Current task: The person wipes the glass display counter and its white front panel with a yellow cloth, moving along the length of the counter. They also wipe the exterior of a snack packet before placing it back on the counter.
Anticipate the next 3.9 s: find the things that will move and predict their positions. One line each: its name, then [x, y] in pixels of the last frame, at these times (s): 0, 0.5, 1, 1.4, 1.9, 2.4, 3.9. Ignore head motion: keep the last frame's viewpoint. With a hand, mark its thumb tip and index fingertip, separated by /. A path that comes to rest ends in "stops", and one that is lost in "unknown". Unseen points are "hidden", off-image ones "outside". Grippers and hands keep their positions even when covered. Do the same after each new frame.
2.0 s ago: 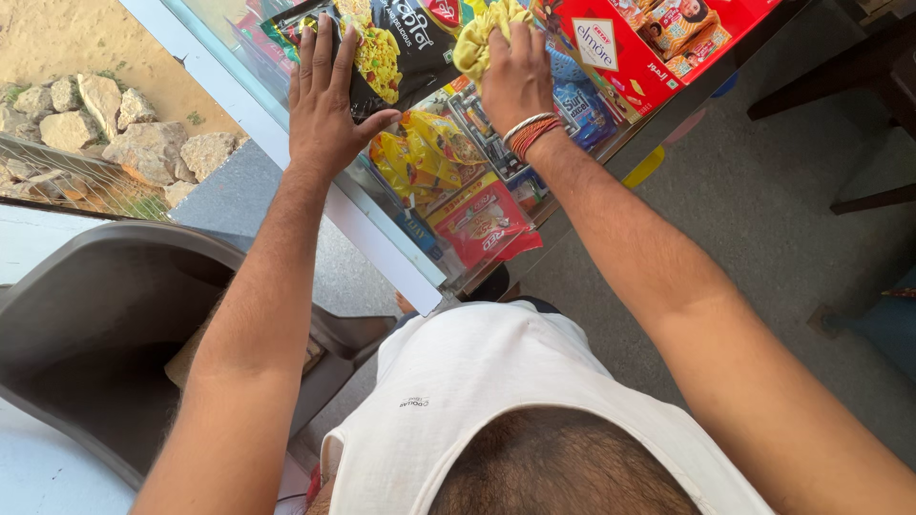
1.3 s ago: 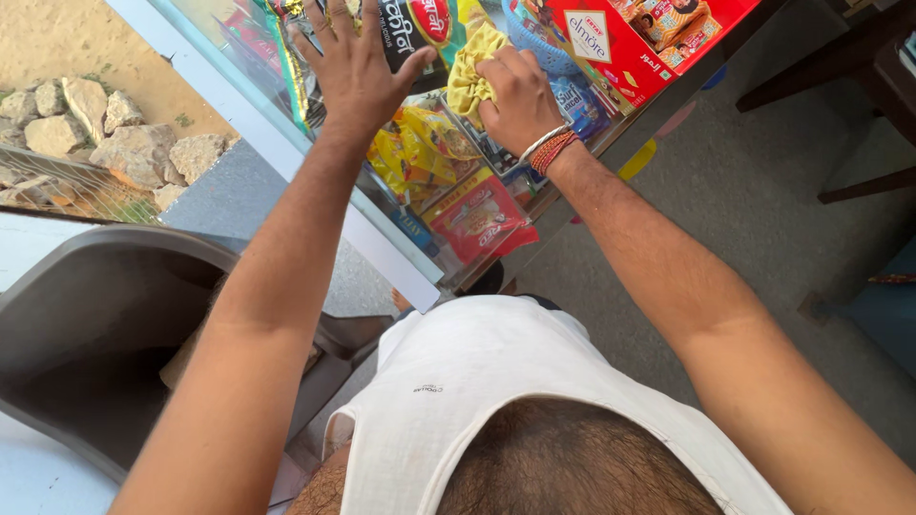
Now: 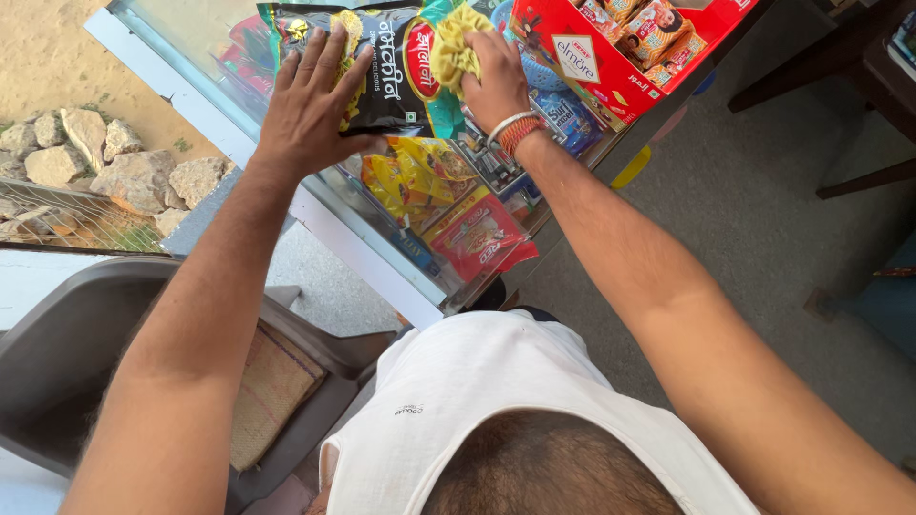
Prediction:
black and teal namkeen snack packet: [369, 69] [413, 3] [394, 83] [408, 89] [416, 104] [421, 104] [423, 114]
yellow cloth: [459, 46] [502, 36] [417, 107] [444, 51] [467, 31] [338, 30] [336, 85]
left hand: [381, 146]/[369, 48] [379, 15]/[388, 2] [355, 80]/[364, 97] [353, 71]/[352, 85] [335, 35]/[332, 40] [330, 29]/[343, 43] [335, 29]/[336, 36]
right hand: [474, 75]/[469, 43] [502, 45]/[504, 32] [443, 141]/[422, 107] [451, 85]/[441, 46] [478, 31]/[477, 3] [351, 26]/[344, 16] [350, 113]/[340, 105]

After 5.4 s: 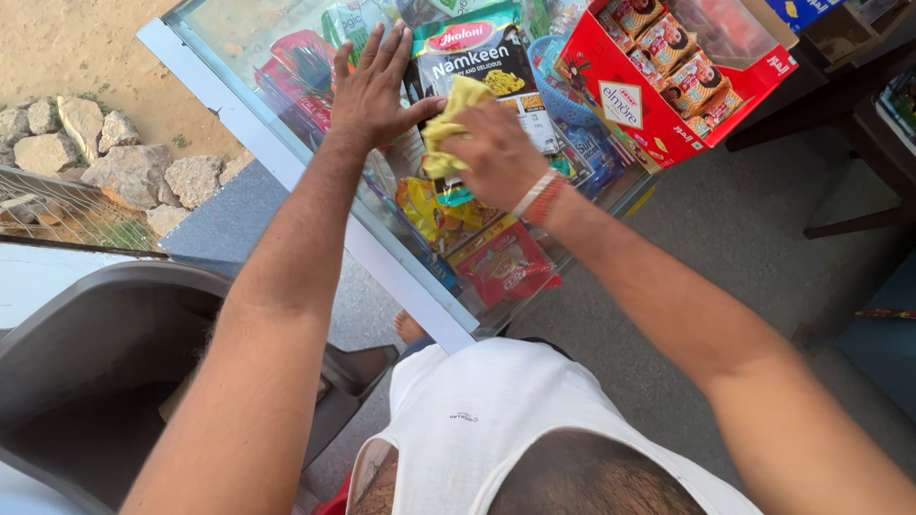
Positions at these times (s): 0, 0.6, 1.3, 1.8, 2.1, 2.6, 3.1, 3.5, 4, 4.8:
yellow cloth: [454, 126] [516, 160] [544, 138] [504, 156] [564, 148] [518, 155] [555, 111] [536, 120] [535, 110] [461, 111]
left hand: [444, 106]/[403, 30] [445, 108]/[404, 27] [487, 177]/[454, 90] [483, 189]/[469, 94] [468, 191]/[466, 97] [488, 184]/[444, 85] [485, 196]/[454, 96] [488, 179]/[444, 95] [488, 179]/[440, 88] [481, 176]/[415, 73]
right hand: [464, 162]/[446, 149] [523, 191]/[518, 176] [545, 162]/[546, 145] [498, 179]/[499, 167] [573, 145]/[578, 132] [520, 187]/[523, 169] [553, 131]/[552, 115] [542, 117]/[536, 103] [534, 142]/[541, 103] [455, 148]/[442, 130]

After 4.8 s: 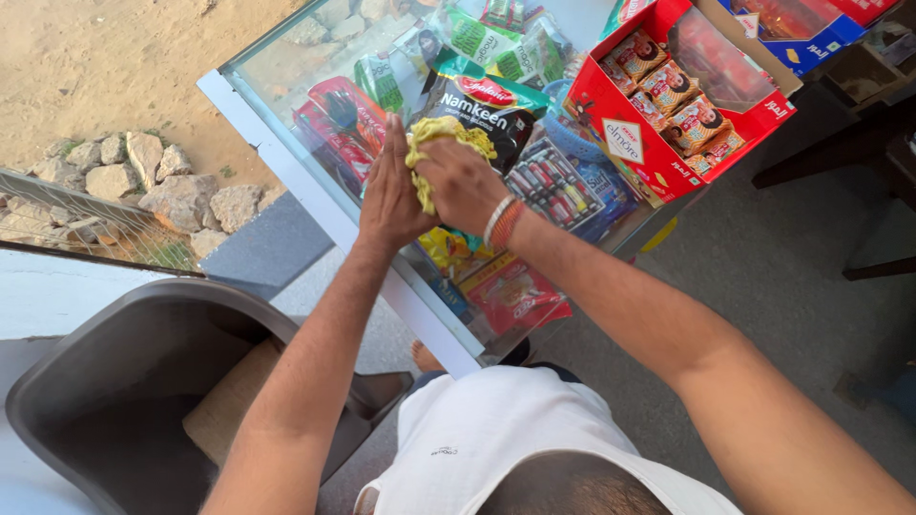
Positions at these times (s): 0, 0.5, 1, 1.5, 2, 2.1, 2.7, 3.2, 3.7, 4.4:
black and teal namkeen snack packet: [465, 140] [461, 151] [468, 147] [460, 157] [440, 152] [441, 147] [487, 112] [500, 170] [541, 192] [776, 229]
yellow cloth: [437, 150] [482, 85] [497, 177] [521, 180] [520, 176] [526, 165] [561, 184] stops
left hand: [459, 209]/[392, 118] [467, 214]/[403, 127] [465, 212]/[408, 129] [424, 129]/[413, 134] [392, 110]/[397, 113] [386, 105]/[394, 109] [487, 122]/[496, 93] [458, 172]/[462, 148] [517, 228]/[510, 173] [738, 248]/[718, 202]
right hand: [432, 184]/[419, 168] [498, 96]/[488, 77] [493, 206]/[502, 180] [528, 182]/[533, 145] [531, 199]/[526, 171] [532, 182]/[533, 148] [551, 142]/[490, 112] [595, 179]/[522, 148] [602, 278]/[602, 211] [820, 291]/[791, 252]

